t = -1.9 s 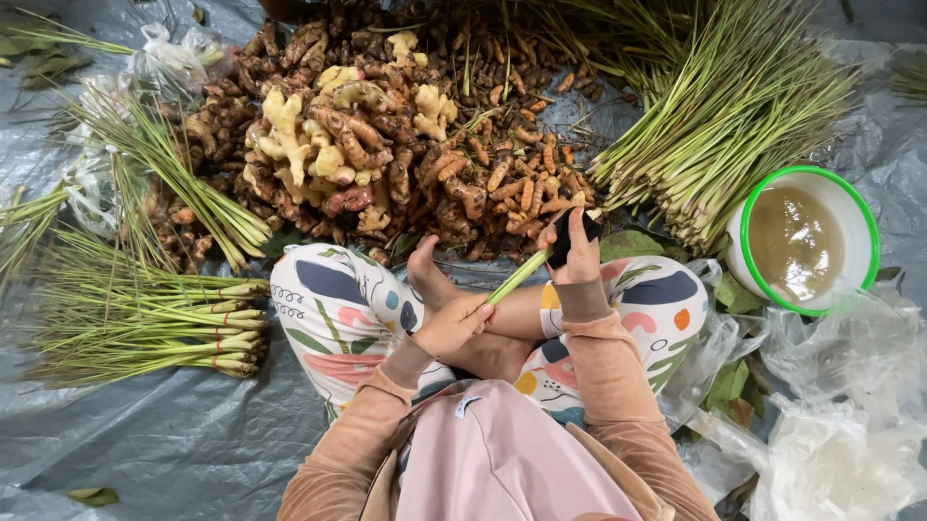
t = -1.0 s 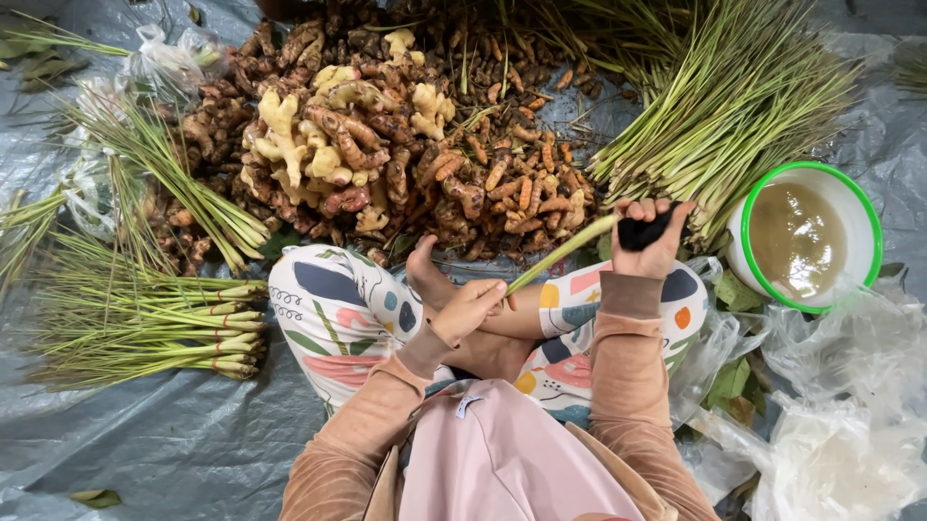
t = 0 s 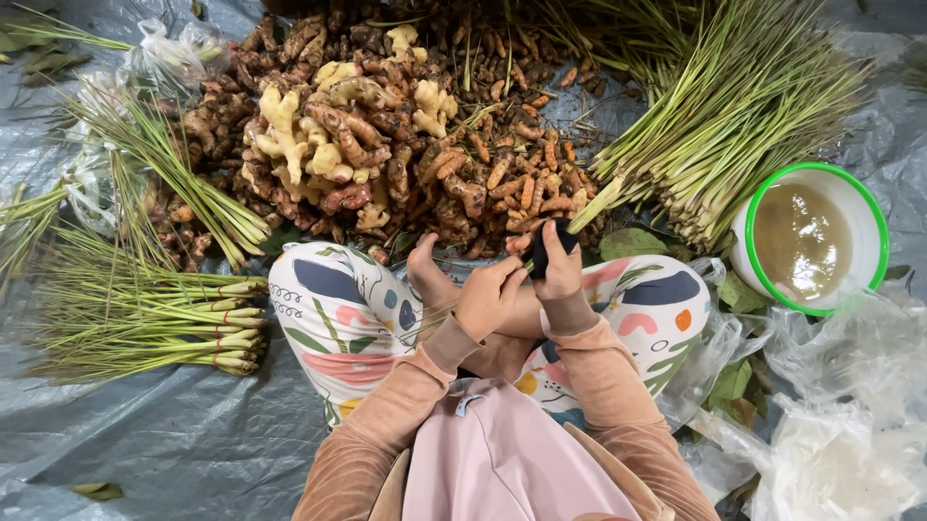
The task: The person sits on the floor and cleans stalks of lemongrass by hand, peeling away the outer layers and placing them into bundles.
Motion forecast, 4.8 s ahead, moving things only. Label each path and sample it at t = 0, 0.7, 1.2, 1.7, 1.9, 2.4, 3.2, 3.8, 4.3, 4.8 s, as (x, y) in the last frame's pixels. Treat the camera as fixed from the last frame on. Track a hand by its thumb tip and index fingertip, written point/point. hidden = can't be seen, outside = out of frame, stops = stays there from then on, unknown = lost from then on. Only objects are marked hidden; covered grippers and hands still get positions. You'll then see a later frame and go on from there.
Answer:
black cloth: (550, 246) (591, 232) (596, 230) (532, 254) (541, 249) (562, 238) (639, 226) (550, 244) (581, 250) (486, 292)
lemongrass stalk: (514, 274) (501, 299) (488, 271) (503, 275) (509, 279) (504, 300) (477, 286) (500, 291) (443, 276) (430, 150)
left hand: (522, 269)/(524, 279) (507, 301)/(502, 307) (486, 270)/(490, 279) (510, 278)/(515, 270) (516, 279)/(515, 285) (517, 297)/(512, 301) (475, 289)/(477, 295) (505, 291)/(501, 297) (444, 273)/(439, 281) (478, 288)/(470, 254)
right hand: (551, 221)/(534, 229) (607, 198)/(587, 222) (642, 217)/(597, 186) (551, 229)/(527, 242) (545, 226)/(526, 249) (569, 212)/(550, 235) (681, 214)/(641, 197) (552, 219)/(532, 233) (567, 232)/(567, 265) (504, 263)/(480, 283)

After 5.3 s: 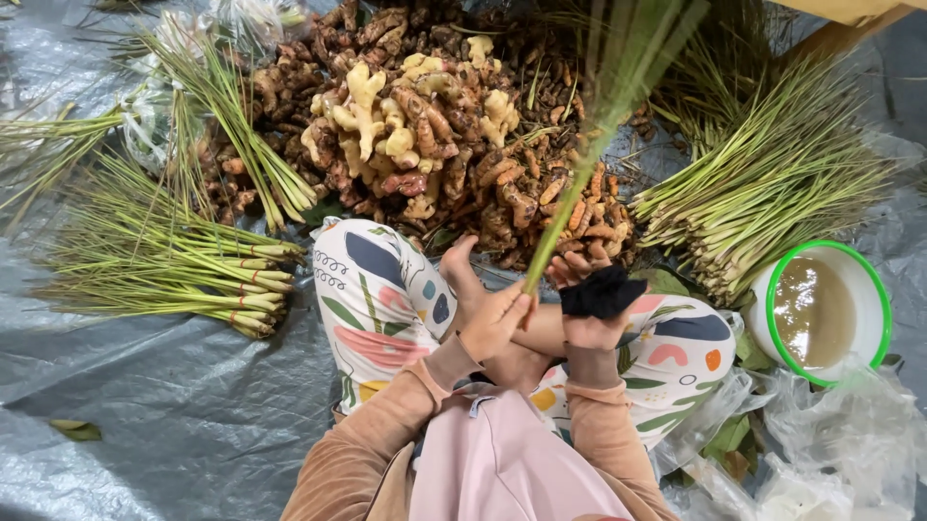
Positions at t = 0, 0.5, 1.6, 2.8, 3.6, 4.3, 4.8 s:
black cloth: (601, 294) (589, 296) (730, 318) (831, 273) (777, 245) (811, 244) (592, 276)
lemongrass stalk: (587, 162) (637, 273) (228, 129) hidden hidden hidden hidden
left hand: (531, 295)/(537, 315) (539, 325)/(533, 346) (248, 188)/(249, 179) (462, 159)/(460, 162) (526, 266)/(520, 271) (523, 272)/(517, 275) (566, 283)/(576, 265)
right hand: (642, 286)/(597, 248) (605, 277)/(578, 281) (420, 292)/(415, 248) (847, 252)/(841, 253) (770, 248)/(772, 257) (813, 226)/(812, 237) (573, 269)/(590, 258)

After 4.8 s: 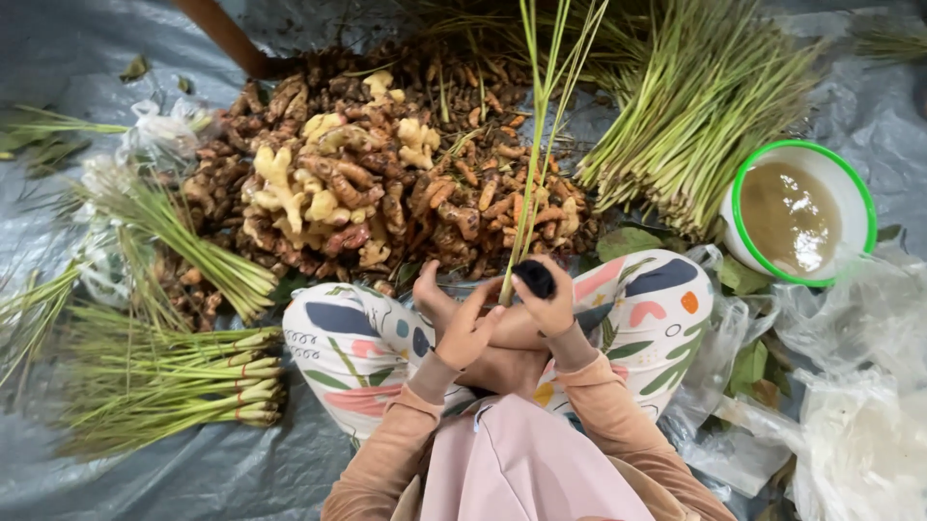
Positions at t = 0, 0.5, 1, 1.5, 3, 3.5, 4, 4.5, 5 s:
black cloth: (533, 278) (495, 302) (502, 290) (602, 221) (515, 275) (601, 166) (731, 164) (548, 207) (545, 218)
lemongrass stalk: (536, 159) (478, 175) (537, 198) (561, 245) (556, 215) (576, 212) (568, 261) (577, 113) (586, 126)
left hand: (502, 298)/(508, 276) (482, 313)/(488, 298) (484, 335)/(492, 326) (474, 371)/(480, 375) (482, 327)/(493, 328) (486, 336)/(484, 348) (451, 357)/(459, 353) (503, 267)/(522, 265) (507, 278)/(519, 294)
right hand: (513, 277)/(524, 261) (476, 298)/(469, 258) (485, 280)/(474, 259) (600, 204)/(580, 188) (523, 251)/(501, 252) (626, 133)/(597, 129) (773, 141)/(756, 133) (614, 188)/(558, 144) (544, 193)/(525, 197)

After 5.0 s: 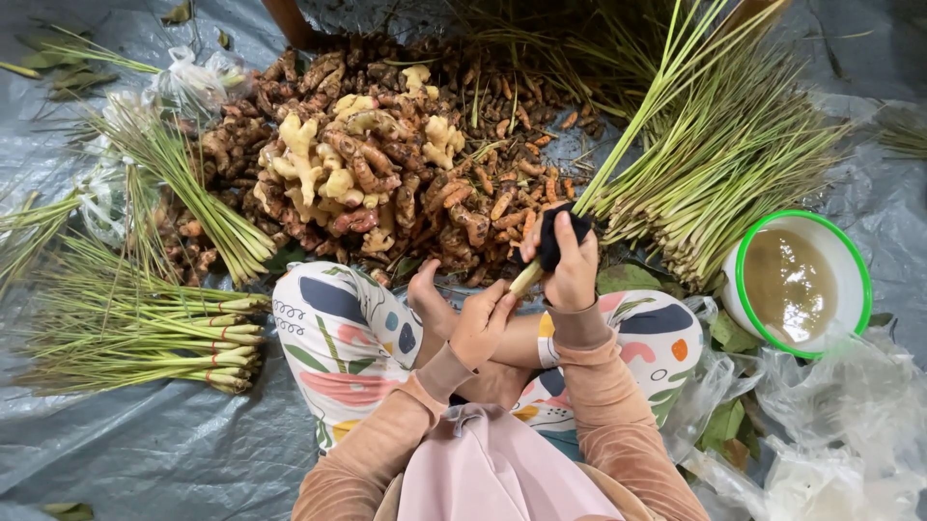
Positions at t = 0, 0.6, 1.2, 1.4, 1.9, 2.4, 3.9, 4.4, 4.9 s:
black cloth: (559, 237) (498, 284) (504, 286) (535, 252) (460, 312) (471, 326) (472, 324) (502, 267) (512, 265)
lemongrass stalk: (616, 156) (444, 143) (211, 266) (268, 246) (327, 197) (312, 217) (321, 218) (349, 203) (570, 181)
left hand: (509, 290)/(517, 307) (445, 263)/(449, 232) (267, 268)/(296, 271) (321, 261)/(348, 267) (390, 257)/(415, 278) (365, 263)/(392, 286) (370, 256)/(389, 268) (381, 248)/(403, 267) (459, 284)/(468, 279)
right hand: (563, 213)/(543, 214) (481, 269)/(482, 285) (488, 272)/(491, 272) (577, 233)/(534, 221) (445, 309)/(456, 322) (451, 324)/(464, 335) (453, 321)/(465, 329) (530, 250)/(487, 234) (532, 239)/(511, 247)

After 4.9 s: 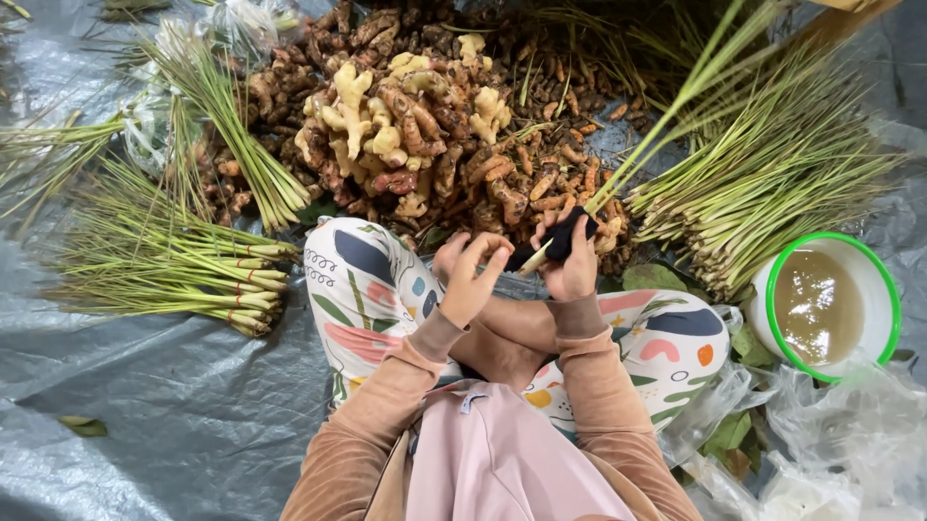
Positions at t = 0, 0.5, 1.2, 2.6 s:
black cloth: (559, 239) (540, 249) (628, 231) (556, 247)
lemongrass stalk: (634, 159) (609, 150) (615, 244) (616, 191)
left hand: (506, 250)/(515, 246) (519, 265)/(521, 252) (502, 312)/(495, 331) (520, 284)/(519, 308)
right hand: (584, 215)/(561, 221) (544, 223)/(523, 232) (655, 213)/(634, 212) (565, 230)/(545, 233)

